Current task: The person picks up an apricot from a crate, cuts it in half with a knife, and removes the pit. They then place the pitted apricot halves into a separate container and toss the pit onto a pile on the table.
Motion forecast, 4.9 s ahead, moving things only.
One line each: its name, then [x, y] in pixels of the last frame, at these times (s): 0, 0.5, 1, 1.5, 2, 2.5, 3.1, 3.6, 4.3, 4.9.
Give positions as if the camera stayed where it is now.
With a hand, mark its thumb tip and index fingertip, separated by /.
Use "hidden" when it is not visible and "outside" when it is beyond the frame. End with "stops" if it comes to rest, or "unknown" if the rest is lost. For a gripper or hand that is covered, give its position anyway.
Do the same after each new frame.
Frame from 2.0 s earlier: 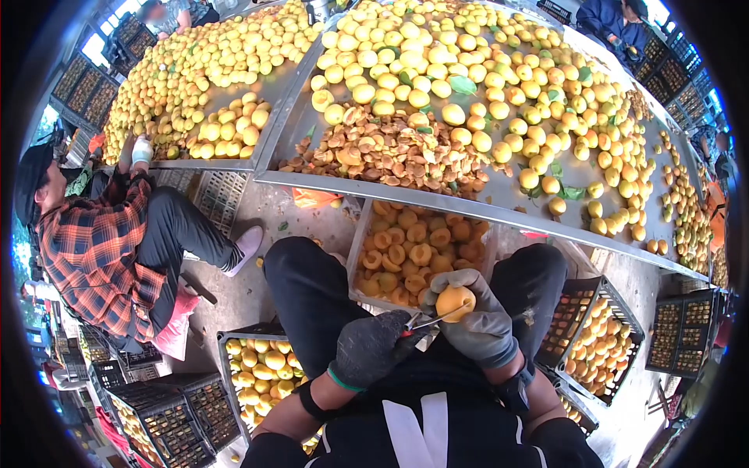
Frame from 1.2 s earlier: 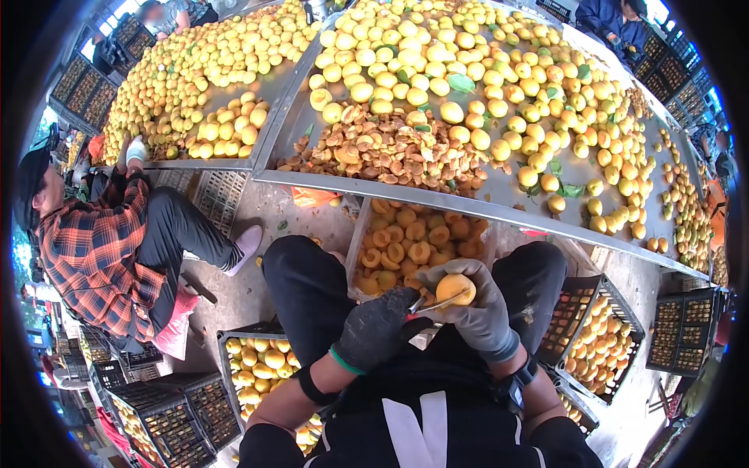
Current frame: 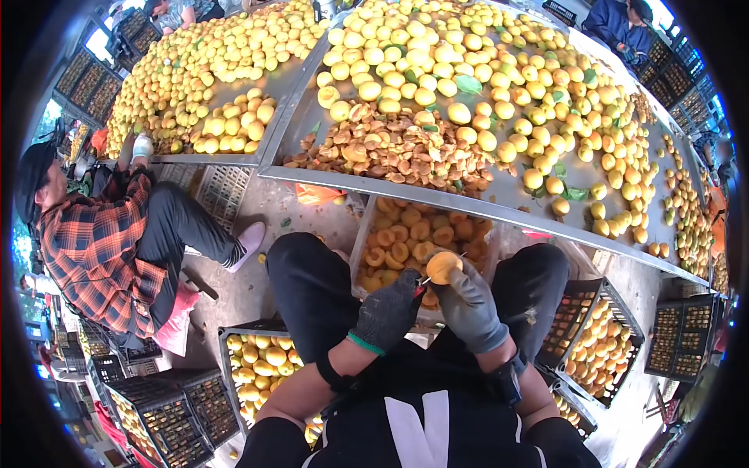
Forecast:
curved knife with red handle: [423, 285] [421, 288] [421, 291] [437, 293] [426, 303] [428, 310] [403, 260] [387, 253] [373, 249] [339, 265]
yellow-orange apricot: [444, 268] [443, 271] [437, 274] [447, 280] [435, 308] [434, 304] [444, 283] [413, 276] [406, 335] [414, 321]
left hand: [420, 293]/[414, 278] [416, 294]/[412, 278] [412, 298]/[409, 281] [432, 312]/[428, 261] [441, 329]/[429, 262] [450, 326]/[452, 282] [441, 276]/[442, 262] [400, 254]/[423, 253] [397, 265]/[411, 259] [365, 254]/[380, 252]
right hand: [454, 270]/[439, 255] [457, 268]/[440, 251] [454, 268]/[423, 261] [451, 282]/[440, 275] [461, 285]/[424, 289] [423, 310]/[430, 279] [453, 273]/[441, 261] [454, 268]/[461, 237] [416, 312]/[395, 319] [405, 324]/[406, 307]

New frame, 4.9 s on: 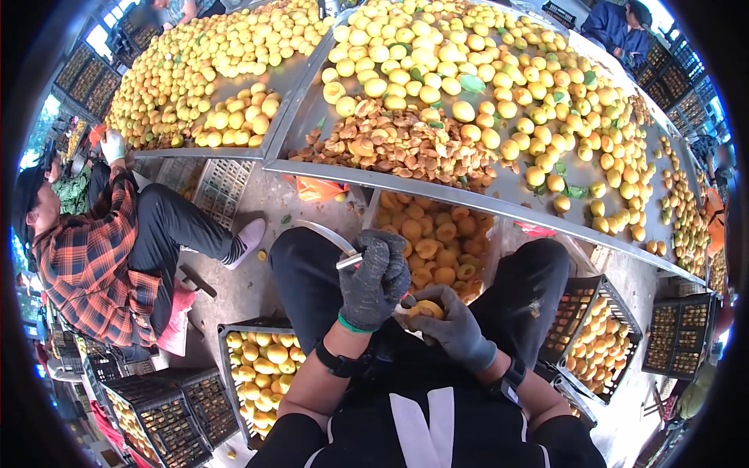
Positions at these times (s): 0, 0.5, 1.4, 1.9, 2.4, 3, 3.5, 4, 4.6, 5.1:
curved knife with red handle: [353, 256] [363, 267] [371, 255] [353, 245] [343, 247] [356, 246] [359, 250] [377, 243] [406, 243] [435, 281]
yellow-orange apricot: [425, 314] [432, 313] [431, 322] [438, 309] [461, 158] hidden hidden hidden hidden hidden
yellow-orange apricot: hidden hidden hidden hidden hidden hidden hidden [579, 118] [556, 148] [457, 279]
left hand: [380, 245]/[395, 243] [396, 254]/[403, 254] [408, 245]/[418, 252] [379, 233]/[388, 240] [356, 235]/[368, 246] [370, 238]/[382, 245] [372, 241]/[381, 249] [394, 241]/[393, 253] [425, 252]/[415, 260] [438, 288]/[432, 267]
right hand: [416, 317]/[416, 300] [413, 321]/[419, 302] [409, 332]/[422, 307] [437, 299]/[431, 291] [459, 145]/[454, 144] [466, 143]/[477, 149] [444, 258]/[442, 253] [573, 123]/[580, 115] [579, 140]/[550, 136] [454, 268]/[444, 262]

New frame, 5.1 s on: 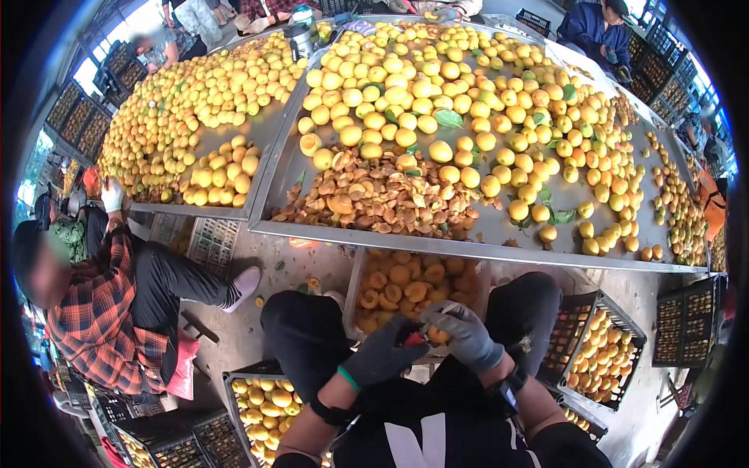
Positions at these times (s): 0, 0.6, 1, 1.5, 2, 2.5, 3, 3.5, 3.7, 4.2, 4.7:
curved knife with red handle: [418, 336] [401, 336] [415, 350] [414, 363] [412, 346] [404, 340] [418, 371] [412, 368] [412, 356] [422, 341] [424, 363]
yellow-orange apricot: [439, 331] [429, 343] [433, 355] [431, 362] [430, 353] [466, 338] [458, 359] [452, 360] [451, 356] [452, 341] [454, 356]
left hand: [420, 342]/[414, 323] [404, 357]/[402, 339] [412, 365]/[401, 348] [407, 373]/[404, 358] [419, 367]/[405, 348] [413, 363]/[401, 325] [411, 375]/[405, 356] [402, 374]/[401, 354] [399, 365]/[402, 344] [419, 355]/[414, 336] [435, 370]/[430, 349]
right hand: [435, 321]/[426, 316] [438, 335]/[420, 323] [442, 353]/[426, 334] [421, 379]/[427, 347] [422, 361]/[421, 337] [475, 345]/[458, 315] [450, 382]/[455, 337] [440, 381]/[453, 339] [438, 368]/[453, 337] [447, 339]/[449, 324] [445, 366]/[454, 339]

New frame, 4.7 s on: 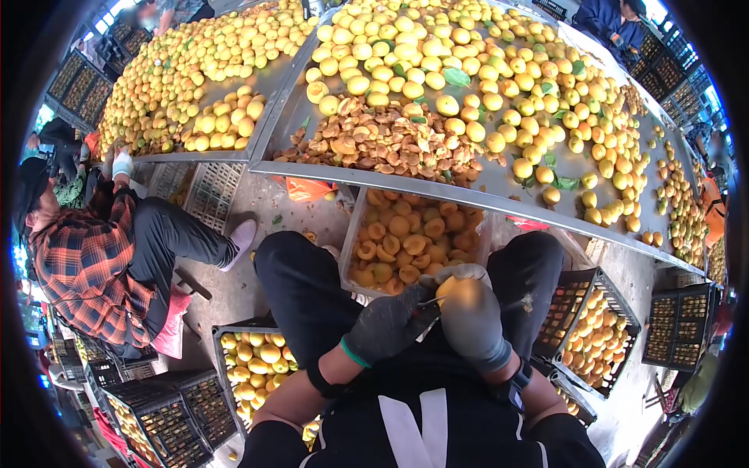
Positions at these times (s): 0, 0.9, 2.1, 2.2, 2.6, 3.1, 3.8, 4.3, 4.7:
curved knife with red handle: [423, 305] [427, 300] [410, 291] [404, 290] [401, 299] [413, 288] [397, 253] [399, 262] [375, 257]
yellow-orange apricot: [456, 294] [456, 287] [429, 275] [432, 271] [417, 301] [430, 283] [437, 252] [422, 264] [416, 267]
left hand: [434, 314]/[429, 291] [433, 308]/[427, 286] [407, 299]/[400, 289] [406, 302]/[395, 288] [421, 328]/[411, 274] [442, 302]/[432, 267] [436, 258]/[417, 242] [443, 287]/[416, 244] [423, 272]/[401, 243]
right hand: [447, 304]/[457, 274] [441, 302]/[449, 264] [435, 276]/[423, 261] [437, 272]/[426, 262] [434, 282]/[403, 284] [455, 263]/[428, 263] [466, 241]/[441, 235] [440, 253]/[421, 247] [443, 261]/[419, 247]

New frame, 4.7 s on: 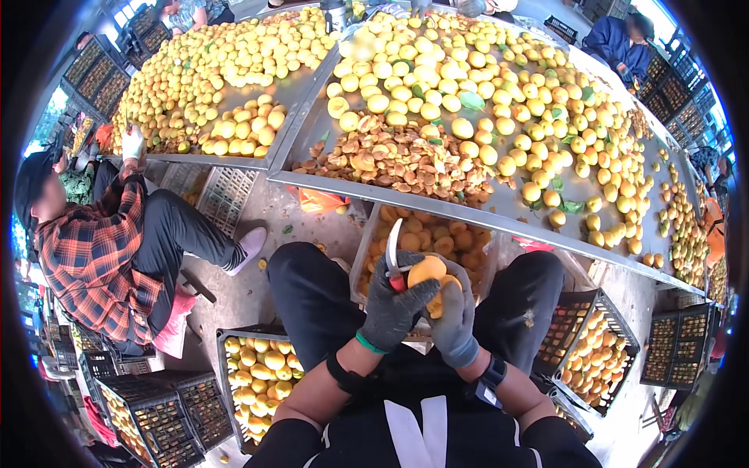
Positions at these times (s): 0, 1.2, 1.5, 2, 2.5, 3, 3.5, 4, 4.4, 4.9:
curved knife with red handle: [393, 270] [387, 290] [379, 280] [347, 259] [348, 274] [370, 283] [346, 276] [342, 266] [291, 255] [302, 253]
yellow-orange apricot: [432, 281] [428, 307] [405, 346] [413, 328] [403, 340] [407, 340] [403, 336] [406, 329] [435, 215] [453, 142]
left hand: [438, 285]/[419, 258] [400, 300]/[404, 294] [392, 292]/[399, 279] [363, 253]/[372, 255] [364, 275]/[375, 280] [393, 287]/[390, 282] [372, 269]/[374, 283] [357, 257]/[369, 268] [292, 243]/[309, 261] [306, 244]/[319, 254]
right hand: [458, 277]/[434, 262] [436, 290]/[420, 286] [402, 331]/[384, 331] [412, 319]/[403, 309] [407, 343]/[391, 323] [403, 341]/[398, 320] [399, 342]/[395, 319] [409, 325]/[399, 310] [444, 205]/[433, 199] [450, 136]/[452, 128]

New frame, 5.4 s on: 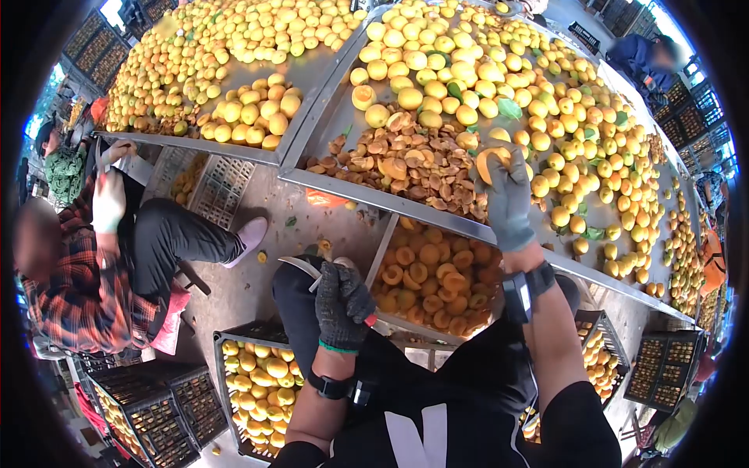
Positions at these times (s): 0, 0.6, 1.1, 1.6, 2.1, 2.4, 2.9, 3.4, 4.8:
right hand: [493, 157]/[492, 146] [400, 262]/[399, 245] [397, 261]/[392, 250] [395, 270]/[392, 261] [393, 266]/[389, 253] [398, 265]/[394, 253] [397, 269]/[394, 262] [401, 271]/[398, 263] [421, 294]/[426, 275]

